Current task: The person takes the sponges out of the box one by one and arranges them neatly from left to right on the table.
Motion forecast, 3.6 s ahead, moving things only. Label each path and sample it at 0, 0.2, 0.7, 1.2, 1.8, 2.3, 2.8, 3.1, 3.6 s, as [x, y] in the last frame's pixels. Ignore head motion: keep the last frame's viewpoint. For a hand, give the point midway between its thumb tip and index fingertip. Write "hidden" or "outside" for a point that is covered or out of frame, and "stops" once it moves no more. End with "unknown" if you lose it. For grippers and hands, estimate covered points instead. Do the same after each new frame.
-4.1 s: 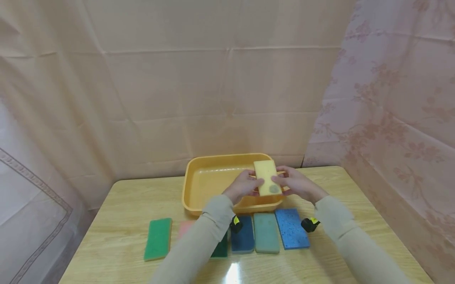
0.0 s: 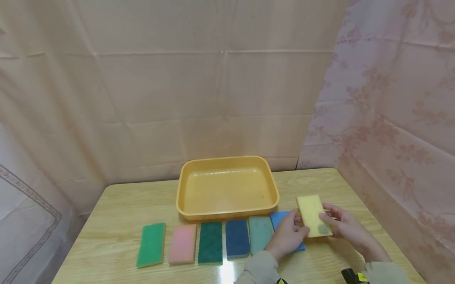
yellow sponge with a gray spot: [314, 216] [313, 217] [311, 220] [309, 222] stops
left hand: [305, 218] [305, 218] [301, 220] [301, 226] stops

